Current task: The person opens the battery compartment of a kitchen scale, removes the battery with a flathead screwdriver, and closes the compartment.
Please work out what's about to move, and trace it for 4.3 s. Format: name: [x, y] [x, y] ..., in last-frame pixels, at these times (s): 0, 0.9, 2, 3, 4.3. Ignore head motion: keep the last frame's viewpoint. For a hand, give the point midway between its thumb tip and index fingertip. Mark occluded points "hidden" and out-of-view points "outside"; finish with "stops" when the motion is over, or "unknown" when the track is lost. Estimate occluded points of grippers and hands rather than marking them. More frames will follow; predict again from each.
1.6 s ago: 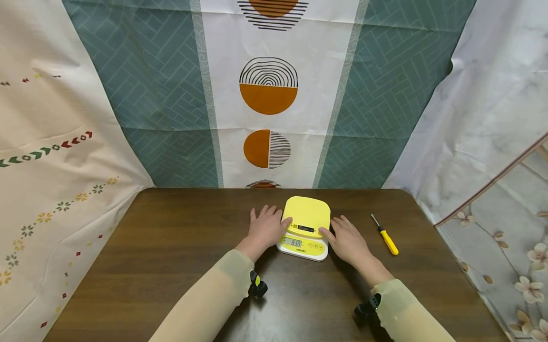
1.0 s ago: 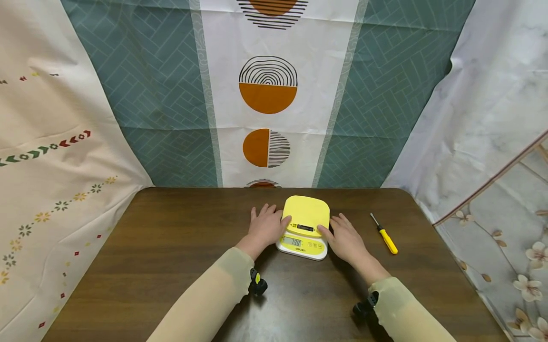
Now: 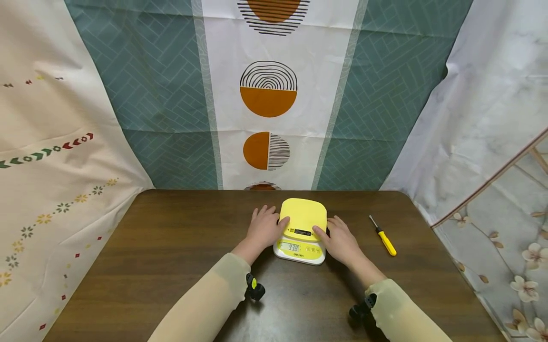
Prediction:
yellow and white kitchen scale: [301, 231] [298, 228] [292, 220] [287, 214] [288, 205]
left hand: [282, 218] [276, 215] [268, 212] [262, 206] [262, 197]
right hand: [317, 226] [314, 222] [311, 214] [308, 206] [312, 202]

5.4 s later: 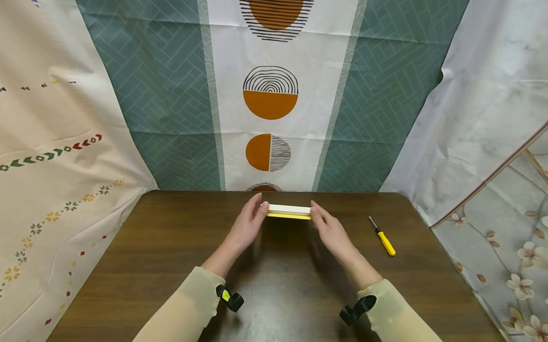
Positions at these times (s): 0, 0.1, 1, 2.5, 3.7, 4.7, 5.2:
yellow and white kitchen scale: [289, 212] [288, 212] [285, 210] [285, 224] [284, 232] stops
left hand: [262, 198] [262, 199] [263, 202] [266, 224] [269, 239] [262, 225] [264, 214]
right hand: [308, 205] [307, 206] [306, 213] [302, 230] [299, 244] stops

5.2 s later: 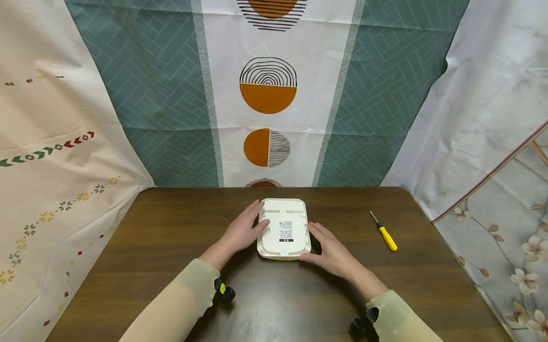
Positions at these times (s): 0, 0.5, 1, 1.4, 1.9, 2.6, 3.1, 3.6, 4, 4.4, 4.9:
right hand: [301, 241] [300, 241] [299, 243] [301, 241] [305, 239] [311, 235] [312, 238] [311, 246] [312, 242] [312, 237] [312, 233]

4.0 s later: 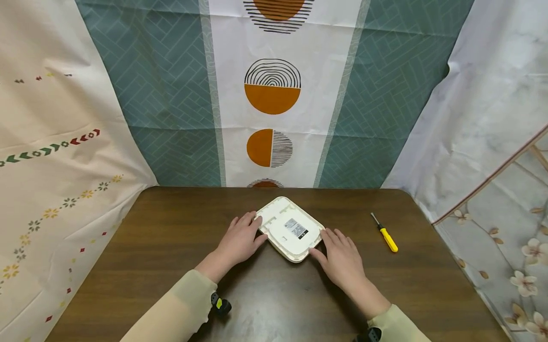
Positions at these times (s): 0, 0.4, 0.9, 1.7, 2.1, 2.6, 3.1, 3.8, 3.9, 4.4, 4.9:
left hand: [262, 228] [261, 234] [260, 239] [263, 222] [263, 219] [263, 222] [260, 226] [257, 233] [257, 235] [255, 236] [257, 232]
right hand: [314, 242] [314, 237] [313, 233] [313, 234] [311, 239] [310, 239] [309, 237] [308, 234] stops

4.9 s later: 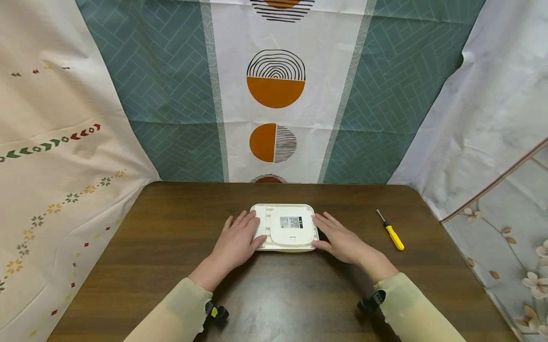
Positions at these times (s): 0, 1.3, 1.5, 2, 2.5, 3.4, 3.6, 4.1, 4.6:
right hand: [310, 231] [310, 231] [309, 232] [309, 231] [304, 232] [294, 237] [292, 237] stops

